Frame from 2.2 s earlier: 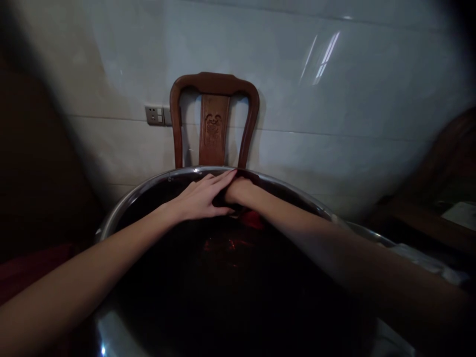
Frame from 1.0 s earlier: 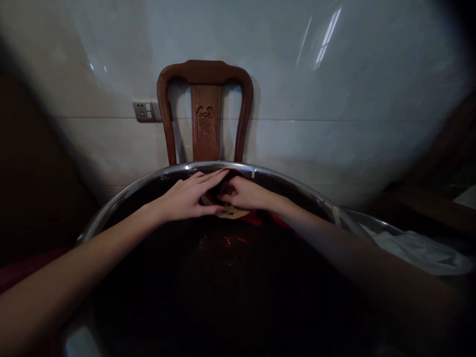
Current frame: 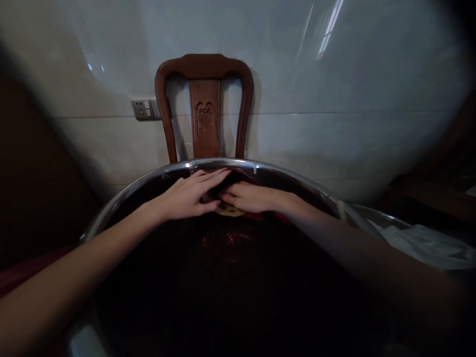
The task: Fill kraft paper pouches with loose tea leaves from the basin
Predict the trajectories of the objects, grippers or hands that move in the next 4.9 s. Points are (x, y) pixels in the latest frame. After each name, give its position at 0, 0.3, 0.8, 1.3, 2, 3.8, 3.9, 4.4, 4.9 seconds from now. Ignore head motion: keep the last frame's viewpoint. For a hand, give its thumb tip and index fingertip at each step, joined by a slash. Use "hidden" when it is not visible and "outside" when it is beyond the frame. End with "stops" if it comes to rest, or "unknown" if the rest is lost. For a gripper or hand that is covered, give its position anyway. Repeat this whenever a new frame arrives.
kraft paper pouch: (228, 199) (228, 183) (230, 189) (230, 188) (230, 189) hidden (216, 200) (231, 200) (233, 202)
handful of dark tea leaves: hidden hidden hidden hidden hidden (227, 179) (218, 181) (222, 189) (226, 194)
left hand: (217, 202)/(230, 169) (209, 194)/(224, 162) (206, 195)/(224, 163) (207, 196)/(225, 165) (207, 196)/(224, 165) (221, 201)/(227, 177) (220, 200)/(228, 170) (226, 203)/(236, 167) (224, 203)/(236, 169)
right hand: (218, 196)/(221, 206) (208, 244)/(219, 263) (157, 238)/(159, 229) (140, 242)/(150, 236) (172, 337)/(162, 310) (228, 204)/(222, 185) (220, 197)/(214, 173) (228, 190)/(217, 186) (233, 195)/(216, 193)

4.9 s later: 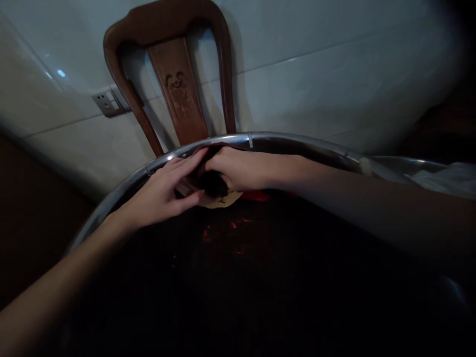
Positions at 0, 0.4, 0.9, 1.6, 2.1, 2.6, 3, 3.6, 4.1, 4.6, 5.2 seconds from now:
kraft paper pouch: (217, 195) (217, 196) (217, 190) (220, 182) (220, 183) (221, 182) (220, 182) (219, 182) (220, 182) (214, 171) (213, 192)
handful of dark tea leaves: hidden hidden hidden hidden hidden hidden hidden hidden (213, 314) (220, 251) (214, 196)
left hand: (207, 199)/(213, 152) (206, 200)/(214, 152) (206, 200)/(218, 154) (196, 199)/(209, 153) (197, 198)/(209, 153) (197, 199)/(209, 153) (198, 198)/(210, 153) (198, 198)/(210, 152) (198, 198)/(210, 153) (196, 197)/(212, 153) (199, 194)/(207, 150)
right hand: (220, 183)/(202, 185) (205, 191)/(212, 201) (213, 180)/(210, 184) (198, 272)/(206, 268) (185, 315)/(202, 296) outside/(207, 320) (245, 342)/(217, 333) unknown

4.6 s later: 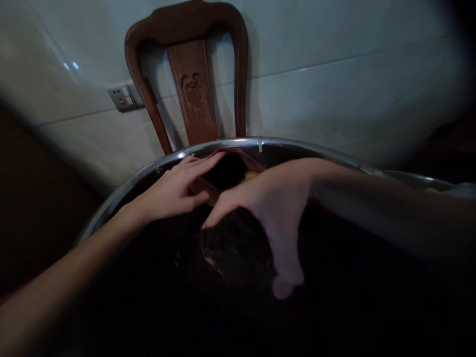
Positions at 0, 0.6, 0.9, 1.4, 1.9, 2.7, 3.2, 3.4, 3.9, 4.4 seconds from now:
kraft paper pouch: (231, 171) (227, 190) (232, 192) (230, 190) (227, 190) (231, 187) (231, 188) (232, 190) (235, 189) (237, 192)
handful of dark tea leaves: (238, 248) (227, 195) (224, 182) hidden hidden hidden hidden hidden hidden hidden
left hand: (210, 195)/(231, 152) (214, 192)/(226, 149) (218, 197)/(229, 152) (214, 193)/(223, 149) (212, 195)/(226, 151) (216, 193)/(231, 152) (215, 195)/(233, 155) (215, 197)/(233, 157) (216, 198)/(237, 161) (215, 201)/(237, 167)

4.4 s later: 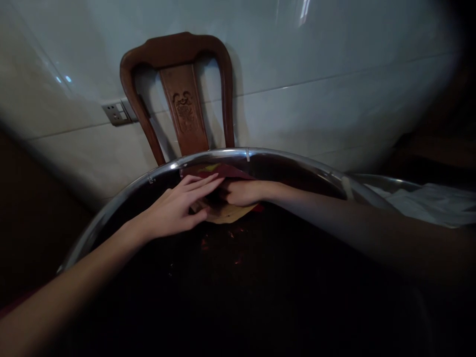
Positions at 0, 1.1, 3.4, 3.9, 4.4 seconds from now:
kraft paper pouch: (225, 201) (223, 193) stops
left hand: (206, 211)/(225, 179) (198, 203)/(212, 164) (194, 200)/(210, 162) stops
right hand: (225, 199)/(214, 198) (215, 269)/(198, 266) unknown

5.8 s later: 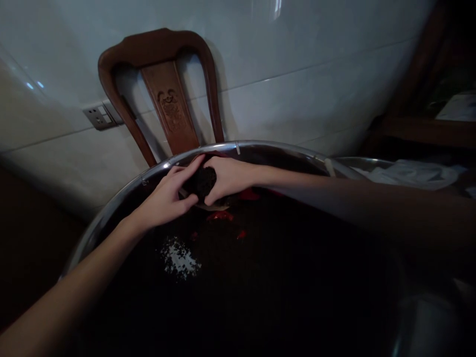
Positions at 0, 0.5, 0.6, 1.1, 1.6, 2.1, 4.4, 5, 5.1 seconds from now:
kraft paper pouch: (211, 194) (216, 195) (214, 195) (213, 195) (215, 199) (218, 195) (210, 167) (212, 182) (213, 182)
left hand: (200, 197)/(204, 156) (203, 200)/(211, 161) (203, 199)/(208, 158) (201, 197)/(204, 155) (203, 199)/(206, 157) (201, 202)/(210, 163) (183, 186)/(193, 144) (191, 187)/(197, 146) (192, 186)/(197, 148)

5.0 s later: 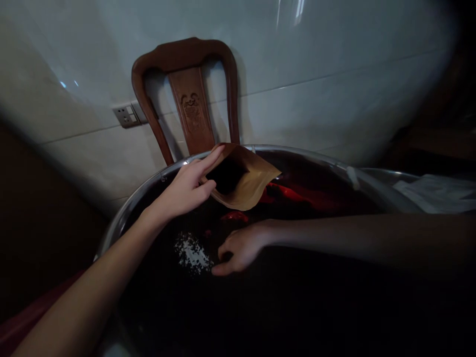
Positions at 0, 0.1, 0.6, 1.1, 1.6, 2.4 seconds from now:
right hand: (214, 286)/(221, 263) (214, 291)/(221, 267) (241, 329)/(236, 298) (255, 313)/(235, 295) (255, 321)/(240, 300) (260, 326)/(246, 300)

